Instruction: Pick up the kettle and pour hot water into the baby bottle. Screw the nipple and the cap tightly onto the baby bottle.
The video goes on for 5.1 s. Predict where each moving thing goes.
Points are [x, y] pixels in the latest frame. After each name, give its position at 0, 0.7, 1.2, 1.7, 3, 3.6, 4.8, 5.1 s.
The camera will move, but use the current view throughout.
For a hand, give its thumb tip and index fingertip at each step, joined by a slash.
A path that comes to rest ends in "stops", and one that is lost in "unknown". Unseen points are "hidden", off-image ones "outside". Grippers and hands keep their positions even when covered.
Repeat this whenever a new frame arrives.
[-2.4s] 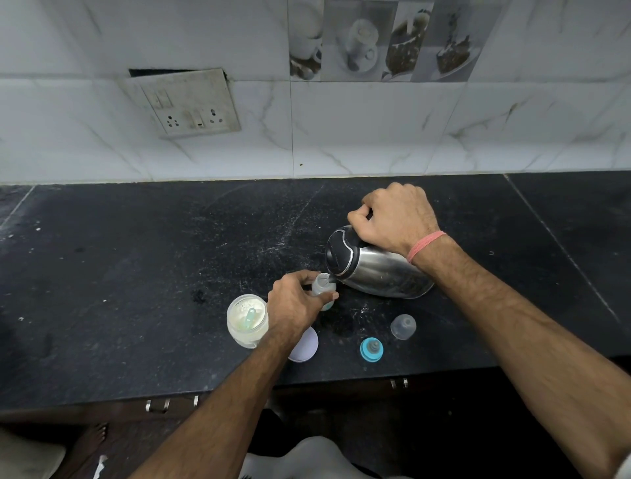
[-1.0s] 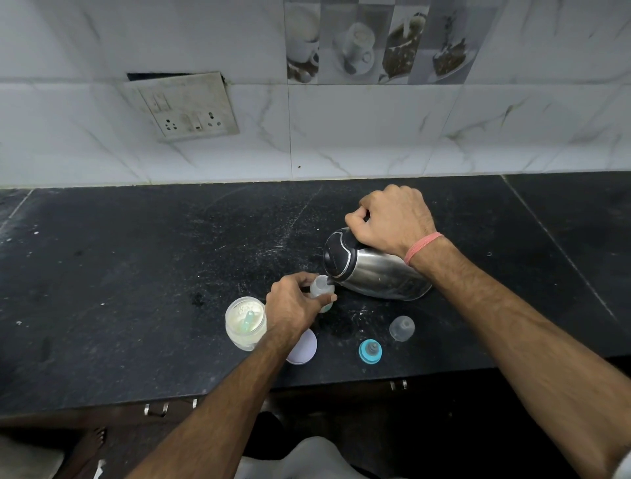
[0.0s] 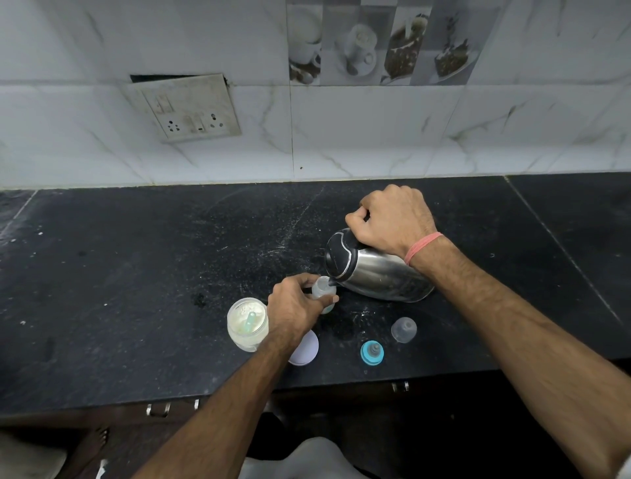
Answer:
steel electric kettle: [376, 269] [379, 264] [365, 253] [356, 253] stops
clear baby bottle: [323, 294] [325, 293] [325, 293] [325, 293] [340, 325] [341, 327] [337, 333] [338, 334]
bottle nipple with teal ring: [372, 353] [372, 353] [372, 353] [372, 353] [372, 352] [372, 325] [342, 318] [343, 318]
left hand: [340, 297]/[323, 283] [339, 298]/[322, 284] [339, 298]/[323, 283] [339, 298]/[324, 283] [355, 335]/[342, 311] [356, 341]/[341, 316] [352, 333]/[341, 309] [350, 334]/[341, 311]
right hand: [360, 210]/[378, 225] [401, 202]/[414, 226] [413, 205]/[419, 232] [402, 212]/[412, 232] [367, 351]/[367, 330] [376, 331]/[375, 320] [336, 331]/[339, 313] [332, 333]/[341, 312]

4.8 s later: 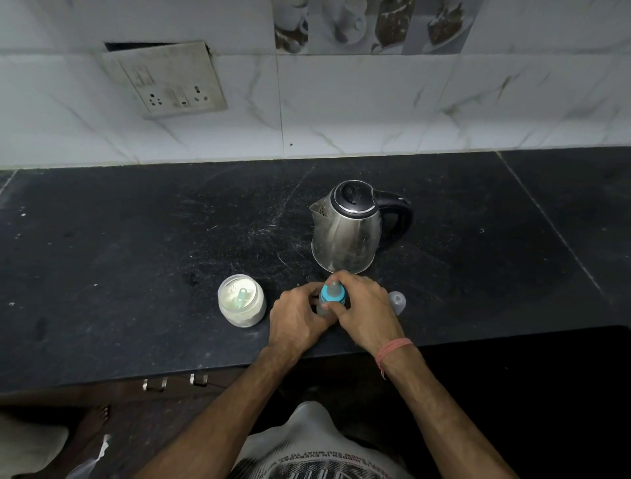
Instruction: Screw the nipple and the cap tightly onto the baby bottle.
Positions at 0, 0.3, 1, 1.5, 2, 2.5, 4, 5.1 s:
right hand: [326, 305]/[329, 287] [322, 307]/[331, 286] [318, 306]/[339, 288] [320, 307]/[337, 288] [320, 311]/[337, 287] [316, 309]/[330, 278] [325, 308]/[329, 278] [333, 321]/[324, 274]

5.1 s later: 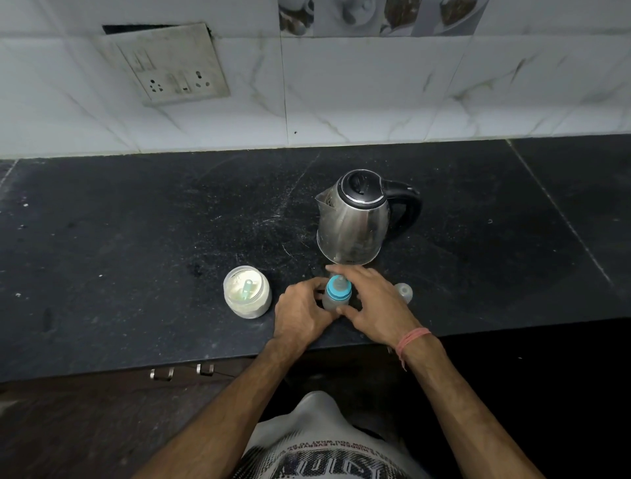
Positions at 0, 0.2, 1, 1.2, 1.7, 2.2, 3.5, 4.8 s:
clear bottle cap: [403, 293] [403, 293] [403, 293] [403, 293] [403, 293] [403, 293] [403, 293] [338, 286]
left hand: [344, 309]/[332, 280] [343, 305]/[332, 280] [338, 301]/[332, 281] [336, 302]/[332, 281] [334, 298]/[330, 282] [337, 300]/[331, 283] [335, 304]/[330, 283] [332, 302]/[327, 287]
right hand: [340, 313]/[331, 266] [337, 304]/[338, 271] [328, 299]/[345, 279] [326, 299]/[340, 274] [321, 287]/[341, 277] [327, 293]/[342, 278] [327, 300]/[340, 276] [330, 297]/[331, 272]

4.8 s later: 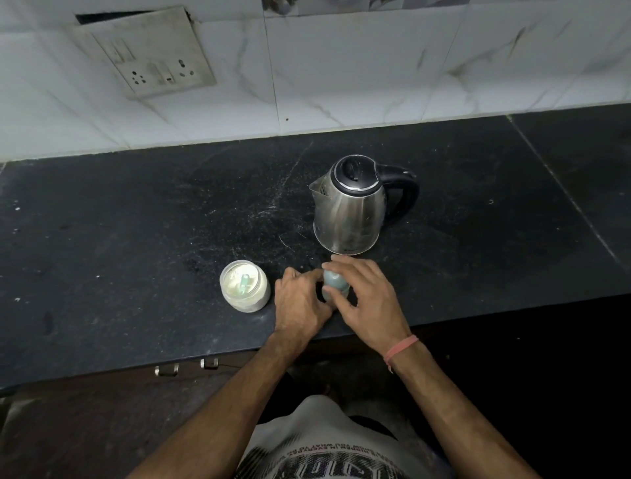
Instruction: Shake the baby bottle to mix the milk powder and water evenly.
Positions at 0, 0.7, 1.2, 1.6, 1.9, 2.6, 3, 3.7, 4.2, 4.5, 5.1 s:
clear baby bottle: [332, 297] [334, 296] [341, 286] [383, 262] [408, 244] [381, 282] [381, 271] [392, 268] [382, 286] [394, 273] [382, 288]
bottle nipple with teal ring: [335, 282] [336, 281] [350, 268] [414, 237] [455, 235] [414, 254] [419, 248] [422, 235] [409, 256] [432, 249] [409, 256]
clear bottle cap: [335, 277] [336, 275] [353, 259] [425, 229] [472, 233] [429, 246] [433, 242] [435, 222] [422, 246] [446, 242] [421, 245]
left hand: [331, 293]/[325, 278] [334, 294]/[326, 276] [336, 305]/[322, 263] [372, 320]/[340, 274] [368, 321]/[338, 276] [367, 322]/[340, 278] [367, 323]/[339, 279] [366, 331]/[337, 277] [369, 328]/[342, 278] stops
right hand: [328, 288]/[328, 263] [329, 286]/[338, 258] [334, 289]/[353, 238] [388, 251]/[432, 210] [412, 244]/[463, 212] [392, 268]/[432, 226] [393, 260]/[430, 220] [407, 250]/[443, 199] [394, 271]/[427, 227] [406, 265]/[447, 224] [395, 271]/[428, 226]

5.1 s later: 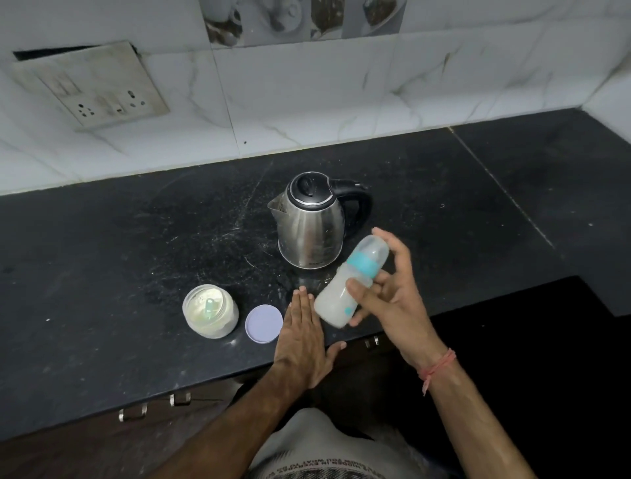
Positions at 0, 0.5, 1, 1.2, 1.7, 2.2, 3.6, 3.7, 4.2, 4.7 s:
clear baby bottle: [342, 296] [344, 275] [343, 288] [347, 283] [338, 296] [333, 293] [340, 301] [348, 284] [349, 285] [339, 307]
bottle nipple with teal ring: [364, 263] [378, 252] [370, 260] [376, 254] [354, 263] [353, 261] [356, 265] [375, 253] [373, 250] [359, 272]
clear bottle cap: [372, 251] [389, 244] [380, 250] [386, 246] [360, 250] [361, 248] [364, 251] [383, 244] [381, 242] [367, 259]
right hand: [352, 279]/[379, 232] [354, 271]/[380, 230] [354, 275]/[377, 234] [357, 271]/[380, 231] [347, 275]/[369, 229] [345, 274]/[367, 235] [353, 277]/[369, 236] [360, 268]/[374, 235] [370, 261]/[377, 232] [359, 280]/[375, 243]

